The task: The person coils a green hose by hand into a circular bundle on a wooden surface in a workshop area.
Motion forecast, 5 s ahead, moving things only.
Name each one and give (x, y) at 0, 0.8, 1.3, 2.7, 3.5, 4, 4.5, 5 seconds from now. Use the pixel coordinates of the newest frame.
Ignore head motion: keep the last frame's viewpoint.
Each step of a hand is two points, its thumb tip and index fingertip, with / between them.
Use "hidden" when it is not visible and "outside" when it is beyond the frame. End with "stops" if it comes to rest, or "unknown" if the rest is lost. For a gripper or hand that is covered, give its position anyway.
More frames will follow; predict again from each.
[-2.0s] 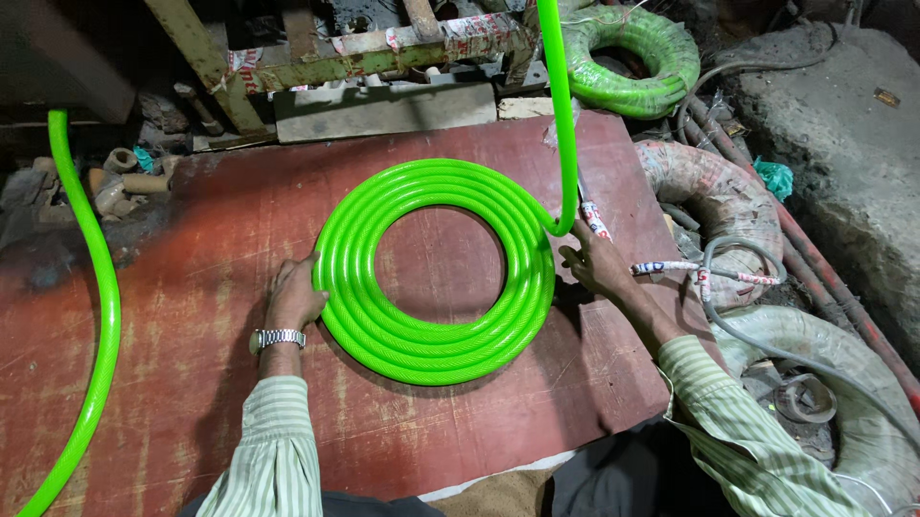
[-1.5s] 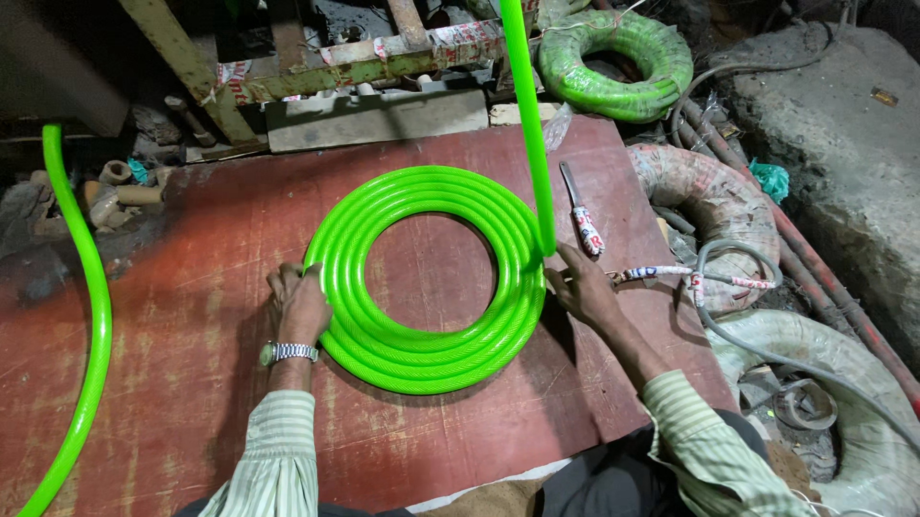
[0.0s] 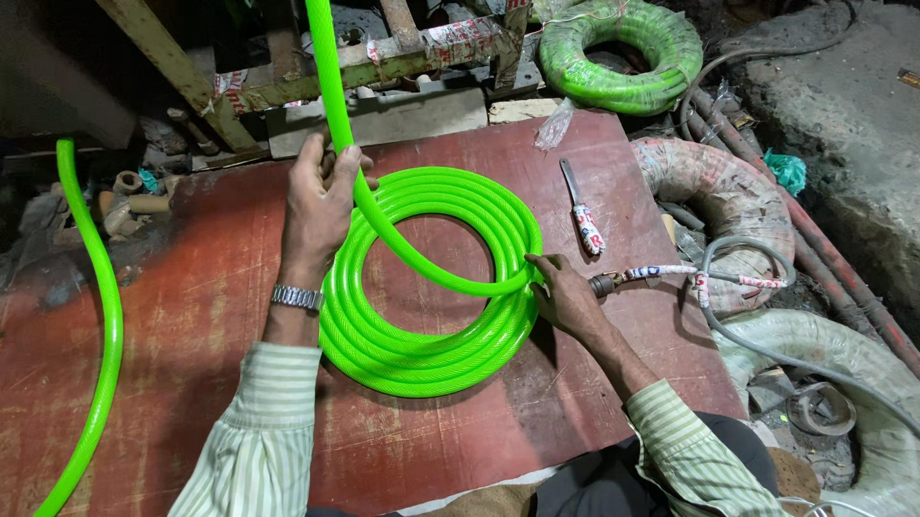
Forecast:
left hand: (353, 149)/(346, 131) (317, 233)/(319, 211) (325, 249)/(333, 233) (351, 293)/(362, 279) (292, 252)/(296, 245) (302, 264)/(311, 265) (268, 241)/(268, 243) (281, 271)/(272, 259)
right hand: (533, 289)/(526, 255) (541, 292)/(527, 257) (540, 272)/(530, 256) (513, 293)/(536, 269) (535, 299)/(547, 266) (552, 292)/(560, 260) (536, 301)/(553, 271) (497, 351)/(528, 313)

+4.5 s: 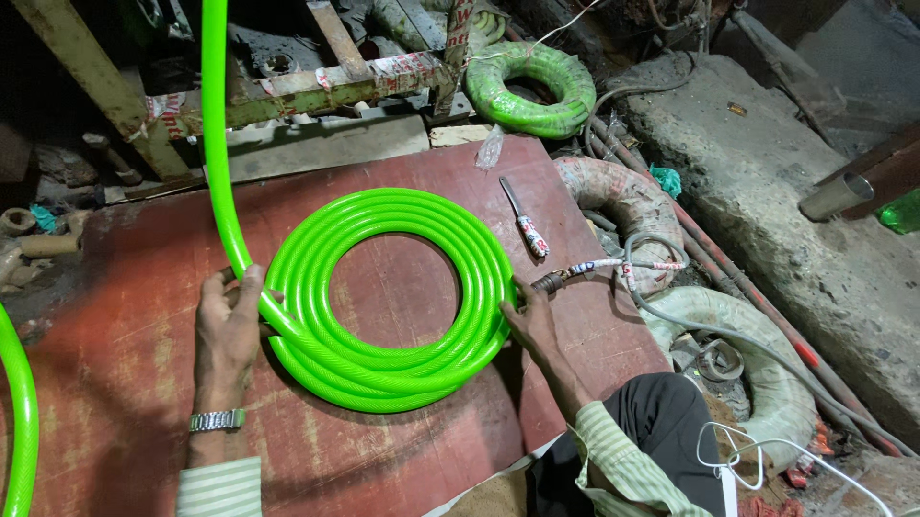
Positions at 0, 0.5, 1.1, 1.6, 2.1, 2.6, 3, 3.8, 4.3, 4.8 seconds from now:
left hand: (255, 266)/(244, 271) (261, 298)/(241, 288) (260, 303)/(243, 302) (264, 315)/(244, 311) (264, 297)/(249, 281) (258, 300)/(239, 251) (259, 290)/(233, 243) (280, 315)/(315, 280) (282, 306)/(302, 265) (270, 305)/(265, 276)
right hand: (502, 304)/(513, 275) (479, 352)/(501, 314) (476, 371)/(465, 353) (475, 375)/(464, 357) (476, 375)/(464, 362) (465, 394)/(447, 380) (456, 395)/(449, 378) (439, 371)/(439, 347) (582, 105)/(589, 88) (583, 5)/(578, 17)

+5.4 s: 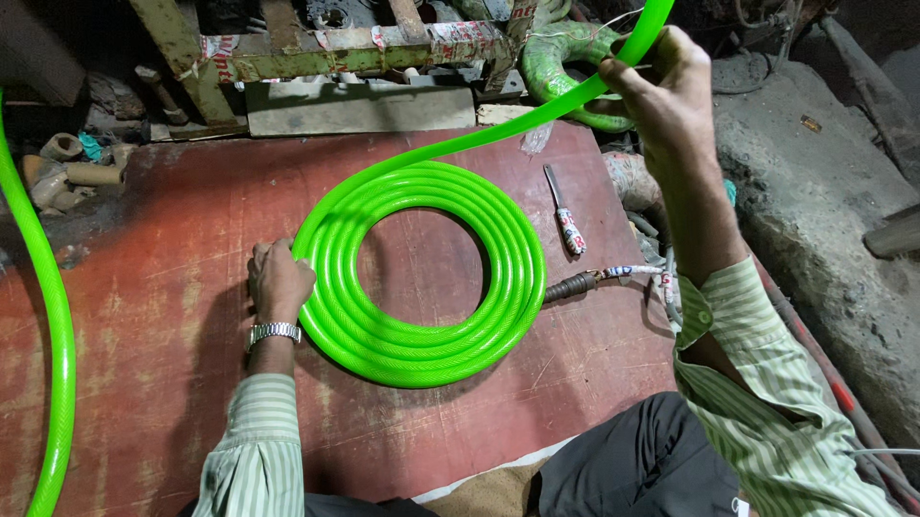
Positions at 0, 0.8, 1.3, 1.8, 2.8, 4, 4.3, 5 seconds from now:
left hand: (301, 263)/(290, 241) (299, 265)/(293, 226) (299, 263)/(307, 229) stops
right hand: (603, 60)/(622, 50) (513, 125)/(529, 105) (525, 116)/(547, 94) (581, 100)/(596, 79) (546, 179)/(550, 169) (532, 236)/(538, 223) (530, 246)/(534, 228) (537, 269)/(535, 228)

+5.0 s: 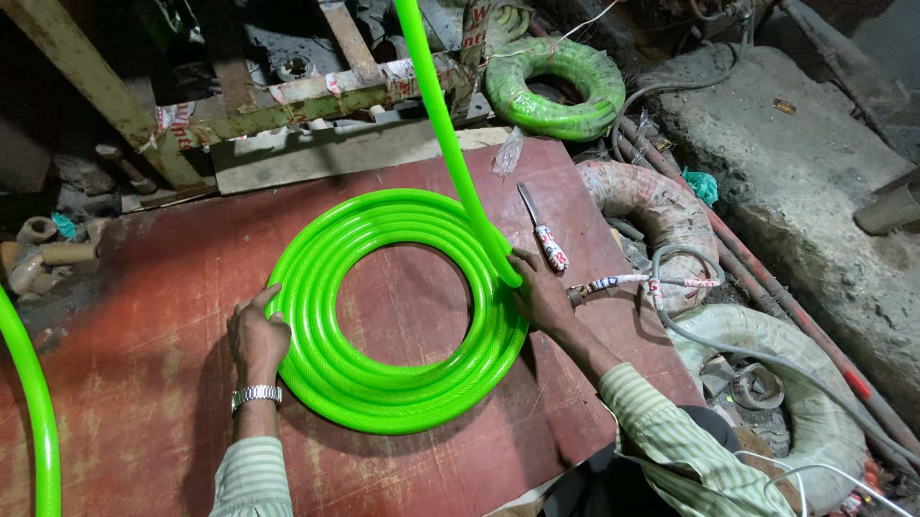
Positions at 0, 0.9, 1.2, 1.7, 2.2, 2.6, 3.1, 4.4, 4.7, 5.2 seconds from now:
bright green hose: (401, 217) (406, 216) (408, 215) (415, 214) (421, 216) (416, 215) stops
left hand: (277, 315)/(278, 286) (282, 319)/(269, 280) (291, 304)/(273, 275) (395, 281)/(389, 247) (345, 267)/(356, 246) (354, 283)/(344, 253) (342, 271)/(363, 294) (260, 265)/(228, 250) (262, 269)/(230, 254) (263, 274)/(254, 278)
right hand: (515, 296)/(507, 255) (516, 310)/(508, 274) (519, 313)/(508, 278) (516, 318)/(500, 288) (519, 311)/(502, 283) (530, 300)/(524, 260) (507, 288)/(526, 267) (504, 292)/(515, 267) (498, 302)/(501, 285) (463, 372)/(455, 357)

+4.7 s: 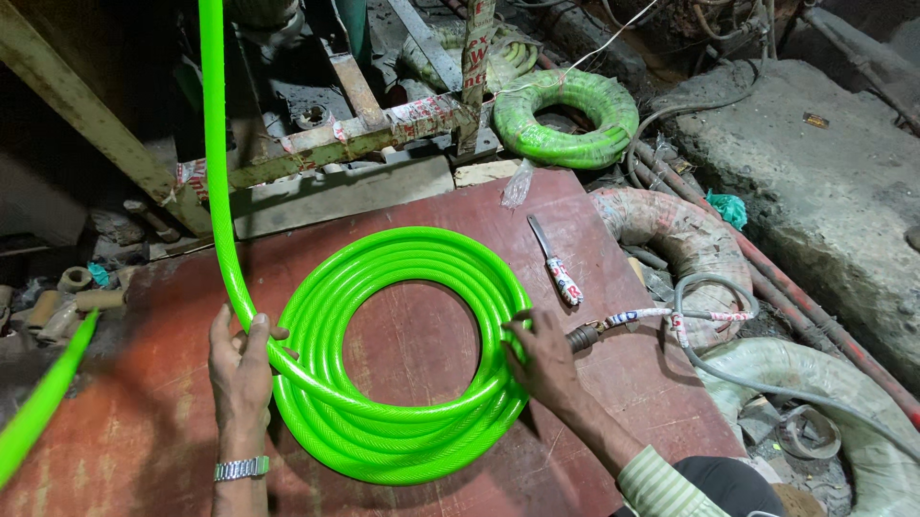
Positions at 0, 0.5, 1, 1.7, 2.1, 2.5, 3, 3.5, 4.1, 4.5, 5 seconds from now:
left hand: (258, 317)/(231, 302) (260, 321)/(255, 324) (239, 325)/(213, 313) (273, 343)/(264, 321) (290, 349)/(275, 323) (289, 353)/(262, 326) (292, 357)/(279, 322) (340, 375)/(368, 346) (302, 362)/(307, 320) (290, 364)/(308, 320) (296, 359)/(303, 329)
right hand: (503, 343)/(506, 324) (464, 421)/(456, 404) (469, 421)/(450, 403) (480, 433)/(481, 420) (466, 447)/(472, 423) (443, 460)/(437, 443) (443, 462)/(436, 448) (445, 410)/(440, 380) (553, 78)/(559, 32) (484, 72)/(502, 24) (474, 134)/(480, 125)

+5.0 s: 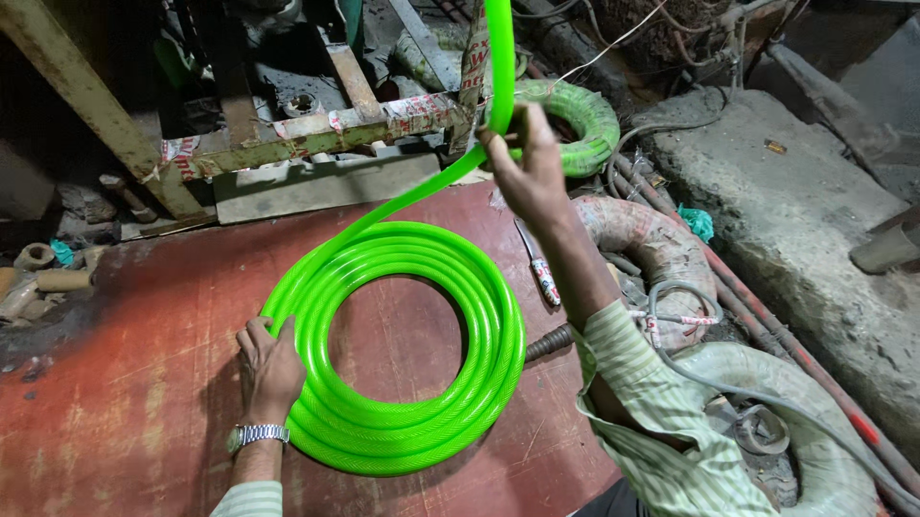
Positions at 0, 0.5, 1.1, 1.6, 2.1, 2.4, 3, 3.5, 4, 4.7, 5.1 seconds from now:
left hand: (284, 348)/(292, 317) (284, 355)/(294, 322) (284, 354)/(288, 323) (289, 357)/(289, 323) (287, 355)/(290, 324) (287, 355)/(290, 324) (288, 355)/(292, 330) (293, 367)/(290, 346) (303, 396)/(286, 352) (323, 372)/(296, 336) (390, 338)/(355, 287)
right hand: (487, 132)/(493, 124) (467, 183)/(475, 163) (509, 209)/(515, 191) (488, 240)/(492, 225) (480, 262)/(487, 248) (476, 268)/(483, 255) (484, 290)/(495, 278) (490, 301)/(500, 285) (492, 312)/(499, 293) (499, 321)/(487, 300) (493, 335)/(484, 308)

